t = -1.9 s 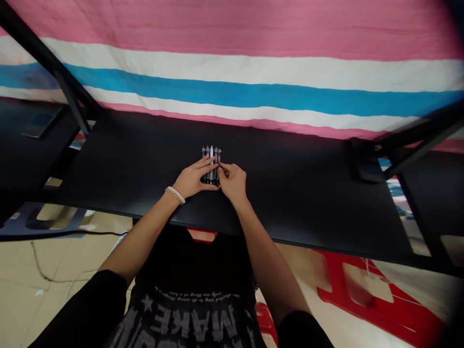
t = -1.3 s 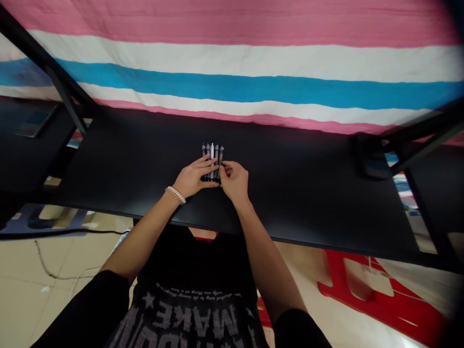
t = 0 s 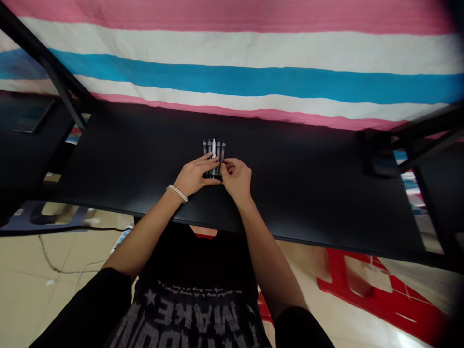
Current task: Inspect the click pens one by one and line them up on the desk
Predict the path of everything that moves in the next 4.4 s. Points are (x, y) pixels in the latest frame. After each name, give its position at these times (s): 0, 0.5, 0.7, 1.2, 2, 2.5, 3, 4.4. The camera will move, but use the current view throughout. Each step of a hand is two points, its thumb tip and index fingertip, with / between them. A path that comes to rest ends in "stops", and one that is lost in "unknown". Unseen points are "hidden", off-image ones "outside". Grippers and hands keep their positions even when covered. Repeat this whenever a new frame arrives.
left hand: (219, 183)/(222, 164) (219, 183)/(221, 163) (219, 183)/(220, 163) (218, 183)/(220, 164) (218, 183)/(220, 164) (219, 183)/(220, 165) (219, 183)/(220, 165) (199, 156)/(205, 153)

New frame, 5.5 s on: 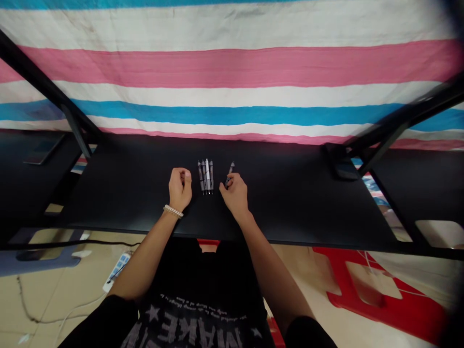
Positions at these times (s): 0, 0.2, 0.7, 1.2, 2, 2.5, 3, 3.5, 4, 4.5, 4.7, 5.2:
grey click pen: (229, 177) (228, 176) (203, 146) (202, 154) (203, 153) (205, 156) (202, 152) (205, 155) (202, 153) (202, 154) (201, 153) (167, 159)
left hand: (189, 171)/(189, 173) (194, 172)/(192, 173) (198, 143)/(201, 143) (198, 150)/(199, 152) (190, 146)/(191, 150) (193, 146)/(193, 150) (183, 145)/(185, 147) (202, 149)/(200, 152) (197, 147)/(196, 150) (200, 149)/(199, 151) (199, 148)/(198, 148) (148, 142)/(156, 155)
right hand: (222, 183)/(226, 178) (227, 183)/(228, 177) (211, 158)/(209, 159) (213, 163)/(212, 160) (218, 161)/(216, 158) (216, 162)/(215, 160) (218, 160)/(219, 158) (214, 163)/(214, 163) (213, 161)/(213, 163) (214, 161)/(212, 169) (214, 159)/(212, 168) (225, 155)/(222, 162)

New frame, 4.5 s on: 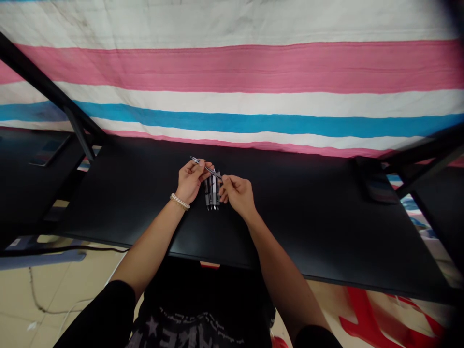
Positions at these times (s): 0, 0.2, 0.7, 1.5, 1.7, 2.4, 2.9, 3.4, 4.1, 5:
grey click pen: (207, 168) (207, 167) (168, 172) (178, 166) (179, 166) (174, 167) stops
grey click pen: (218, 191) (218, 191) (218, 191) (224, 189) (228, 187) (213, 171) (207, 169) stops
left hand: (205, 161)/(204, 162) (204, 159)/(203, 159) (148, 151)/(156, 166) (179, 166)/(174, 161) (179, 169)/(177, 161) (203, 160)/(203, 156) (200, 159)/(201, 159) (197, 157)/(197, 158) (193, 156)/(195, 157) (198, 157)/(199, 159)
right hand: (220, 176)/(218, 182) (221, 175)/(218, 182) (233, 169)/(229, 175) (222, 191)/(222, 191) (227, 188)/(224, 186) (216, 182)/(215, 182) (220, 177)/(215, 176) (218, 179)/(218, 175) (219, 180)/(219, 176) (221, 175)/(219, 187)

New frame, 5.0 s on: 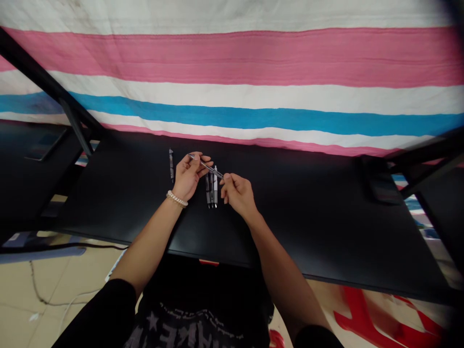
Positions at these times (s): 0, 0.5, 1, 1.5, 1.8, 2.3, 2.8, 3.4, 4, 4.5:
grey click pen: (207, 166) (168, 169) (164, 160) (173, 161) stops
white click pen: (215, 187) (215, 187) (216, 185) (227, 176) (209, 170) (209, 166) stops
left hand: (200, 153)/(201, 155) (146, 146)/(154, 153) (153, 140)/(149, 143) (177, 146)/(173, 147) (203, 156)/(203, 155) (196, 151)/(195, 154) (194, 151)/(194, 152) stops
right hand: (223, 173)/(220, 185) (221, 176)/(220, 183) (218, 190)/(216, 188) (225, 184)/(225, 182) (213, 180)/(216, 179) (219, 175)/(217, 170) (220, 174)/(219, 171) (221, 174)/(219, 169) (224, 175)/(221, 175) (219, 176)/(219, 171)

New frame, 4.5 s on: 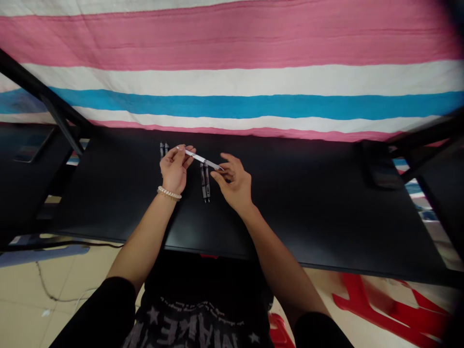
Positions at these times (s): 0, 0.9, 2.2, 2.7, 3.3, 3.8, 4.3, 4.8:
white click pen: (200, 159) (199, 162) (154, 161) (152, 166) stops
grey click pen: (207, 182) (207, 182) (217, 179) (203, 166) (200, 163) stops
left hand: (185, 145)/(185, 148) (187, 145)/(187, 148) (164, 154)/(157, 151) (197, 149)/(197, 152) (190, 149)/(190, 154) (181, 148)/(182, 153) (191, 150)/(190, 154) (187, 149)/(187, 154)
right hand: (213, 170)/(213, 165) (212, 171)/(213, 178) (214, 186)/(214, 183) (210, 172)/(210, 176) (212, 170)/(211, 169) (213, 171)/(214, 170) (214, 169)/(213, 163) (212, 170)/(212, 170)

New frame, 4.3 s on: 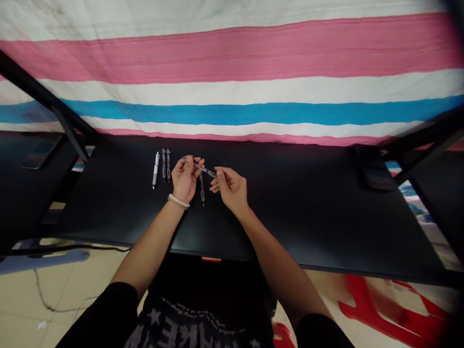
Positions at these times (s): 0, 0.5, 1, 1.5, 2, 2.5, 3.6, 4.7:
grey click pen: (201, 167) (199, 167) (200, 168) (169, 185) (132, 169) (151, 168) stops
grey click pen: (202, 188) (202, 188) (202, 188) (202, 188) (202, 188) (209, 178) (205, 165) (202, 164)
left hand: (192, 155)/(191, 159) (189, 154)/(188, 159) (190, 155)/(190, 159) (151, 155)/(160, 160) (119, 141)/(125, 149) (151, 161)/(145, 158) (193, 154)/(194, 157) (191, 153)/(193, 155)
right hand: (214, 173)/(213, 167) (212, 173)/(213, 174) (212, 174)/(211, 178) (213, 171)/(212, 179) (204, 183)/(204, 181) (207, 186)/(206, 185) (215, 172)/(215, 170) (216, 172)/(216, 166)

